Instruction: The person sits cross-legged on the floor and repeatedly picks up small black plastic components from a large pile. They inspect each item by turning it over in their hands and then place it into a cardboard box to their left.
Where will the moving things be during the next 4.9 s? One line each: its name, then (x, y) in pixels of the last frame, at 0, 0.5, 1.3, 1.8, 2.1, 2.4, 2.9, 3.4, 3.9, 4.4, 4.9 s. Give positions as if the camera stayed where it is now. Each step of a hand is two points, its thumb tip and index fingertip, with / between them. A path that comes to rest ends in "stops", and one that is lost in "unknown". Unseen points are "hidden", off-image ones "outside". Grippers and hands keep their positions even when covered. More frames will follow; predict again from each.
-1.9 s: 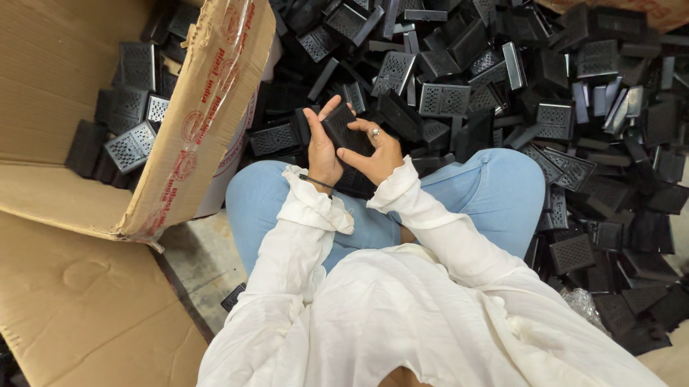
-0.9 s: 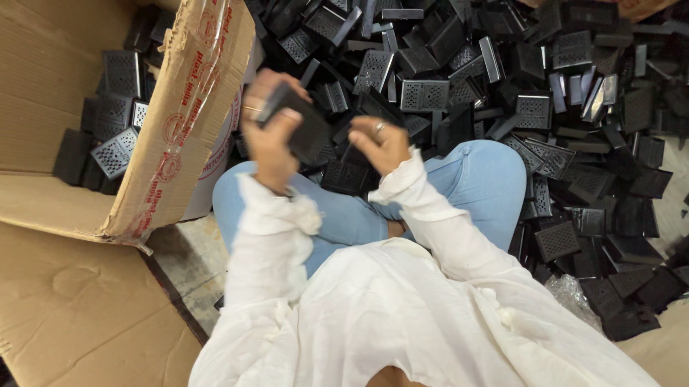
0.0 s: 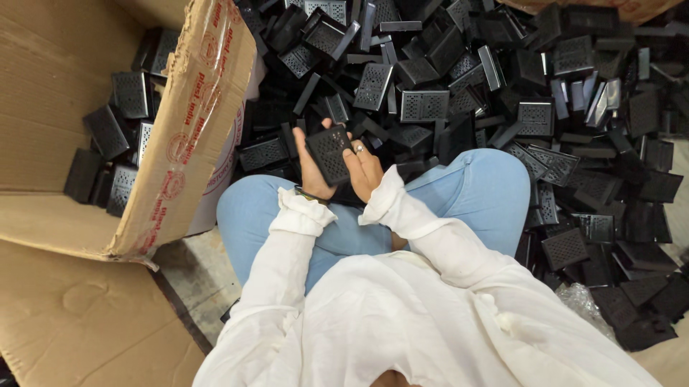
black perforated plastic case: (332, 154) (336, 144) (343, 144) (323, 143) (338, 124) (286, 100) (135, 95) stops
black perforated plastic case: hidden hidden hidden hidden hidden hidden (413, 134) (305, 146) (291, 109) (303, 128) (310, 135)
left hand: (299, 131)/(330, 121) (306, 125)/(328, 113) (315, 130)/(333, 118) (312, 126)/(313, 108) (347, 145)/(342, 137) (301, 127)/(296, 128) (302, 117)/(333, 125) (302, 131)/(295, 112) (266, 78)/(274, 77) (285, 101)/(289, 97) (295, 108)/(299, 104)
right hand: (350, 149)/(347, 140) (347, 144)/(350, 120) (337, 159)/(343, 135) (350, 150)/(343, 138) (365, 139)/(359, 128) (378, 142)/(382, 127) (412, 147)/(425, 140) (404, 156)/(410, 127) (445, 96)/(454, 87) (415, 45)/(416, 29) (425, 127)/(419, 115)

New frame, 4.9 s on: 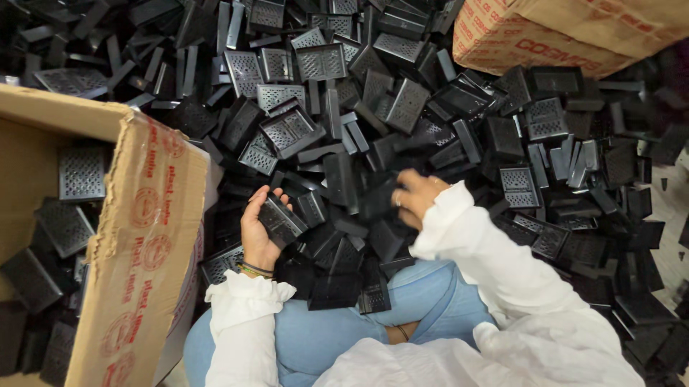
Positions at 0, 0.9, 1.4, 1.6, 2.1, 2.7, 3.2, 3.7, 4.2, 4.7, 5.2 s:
black perforated plastic case: (281, 220) (276, 230) (275, 223) (277, 222) (301, 203) (316, 201) (307, 209) (320, 171) (30, 176) outside outside
black perforated plastic case: hidden hidden hidden hidden hidden hidden hidden hidden hidden (340, 170) (296, 214)
left hand: (261, 195)/(265, 187) (258, 200)/(266, 191) (267, 203)/(263, 188) (266, 196)/(264, 189) (297, 206)/(311, 191) (257, 195)/(301, 169) (296, 204)/(294, 173) (324, 206)/(319, 195) (210, 185)/(239, 171) (277, 176)/(314, 187) (285, 194)/(291, 172)
right hand: (406, 212)/(398, 198) (403, 89)/(406, 66) (389, 180)/(389, 150) (379, 199)/(374, 174) (301, 255)/(306, 232) (309, 242)/(314, 205) (318, 233)/(314, 202) (342, 194)/(335, 179) (196, 220)/(190, 172) (336, 198)/(335, 182) (407, 136)/(400, 117)

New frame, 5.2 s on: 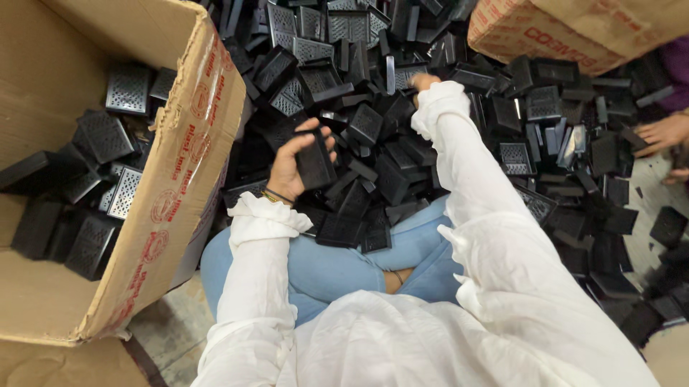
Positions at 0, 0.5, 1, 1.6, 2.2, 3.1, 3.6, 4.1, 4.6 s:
black perforated plastic case: (313, 159) (336, 177) (326, 152) (323, 150) (323, 155) (308, 162) (328, 177) (235, 161) (103, 137)
left hand: (307, 138)/(314, 121) (322, 135)/(348, 145) (271, 129)/(309, 113) (283, 140)/(317, 126) (285, 134)/(312, 121) (303, 144)/(311, 120) (337, 160)/(322, 164) (67, 90)/(41, 93) (301, 127)/(293, 121)
right hand: (419, 106)/(415, 89) (366, 167)/(359, 152) (326, 164)/(335, 139) (320, 174)/(331, 151) (322, 178)/(333, 156) (337, 169)/(328, 157) (344, 189)/(341, 167) (367, 177)/(369, 161) (354, 43)/(354, 38)

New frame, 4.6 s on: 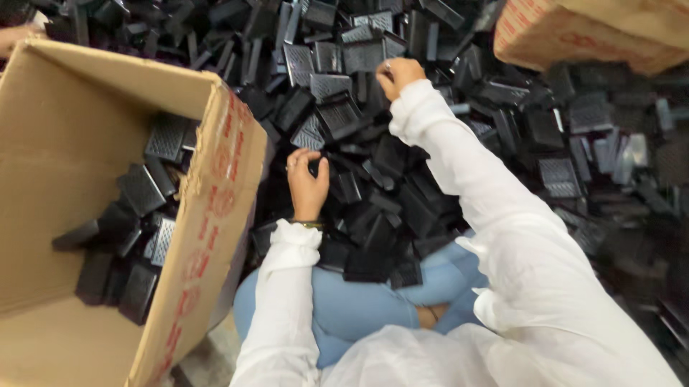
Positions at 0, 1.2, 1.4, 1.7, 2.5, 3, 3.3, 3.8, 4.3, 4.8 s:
left hand: (324, 160)/(316, 155) (332, 170)/(323, 157) (338, 173)/(329, 157) (330, 172)/(330, 164) (319, 170)/(319, 169) (326, 159)/(325, 160) (346, 168)/(334, 158) (338, 164)/(325, 160) (323, 156)/(323, 167) (338, 165)/(332, 170)
right hand: (371, 72)/(371, 67) (440, 117)/(420, 109) (450, 173)/(426, 151) (363, 59)/(363, 57) (395, 112)/(376, 94) (388, 211)/(369, 202) (402, 227)/(377, 201) (378, 112)/(364, 90) (411, 190)/(371, 169) (409, 232)/(369, 208)

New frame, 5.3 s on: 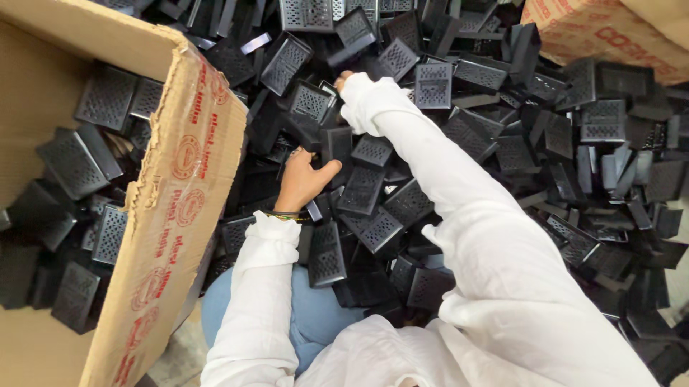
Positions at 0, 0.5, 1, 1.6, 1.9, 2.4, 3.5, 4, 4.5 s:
black perforated plastic piece: (337, 151) (324, 146) (317, 138) (319, 138) (320, 139) (314, 140) hidden hidden hidden
black perforated plastic case: hidden hidden hidden hidden hidden hidden (418, 166) (383, 191) hidden
left hand: (336, 163)/(329, 150) (322, 150)/(315, 151) (316, 141)/(312, 140) (318, 142)/(316, 139) (320, 142)/(318, 140) (311, 136)/(308, 135) (306, 137)/(297, 131) (385, 201)/(370, 183) unknown
right hand: (348, 118)/(351, 84) (358, 117)/(352, 105) (338, 134)/(337, 81) (358, 116)/(346, 96) (348, 123)/(334, 94) (375, 125)/(375, 83) (415, 186)/(425, 158) (389, 214)/(392, 188) (428, 150)/(443, 124)

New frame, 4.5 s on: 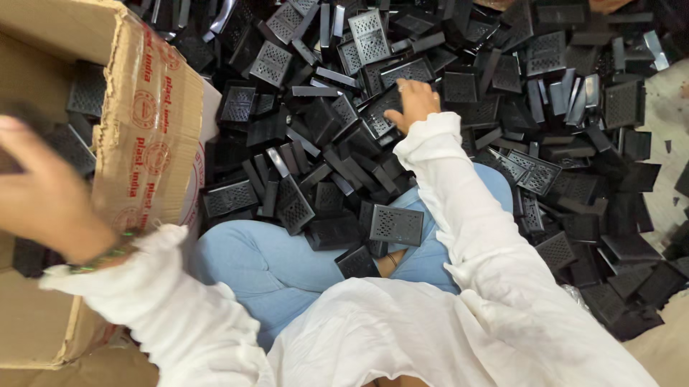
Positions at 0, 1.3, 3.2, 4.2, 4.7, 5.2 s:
right hand: (391, 110)/(400, 82) (308, 105)/(304, 84) (311, 133)/(291, 105) unknown

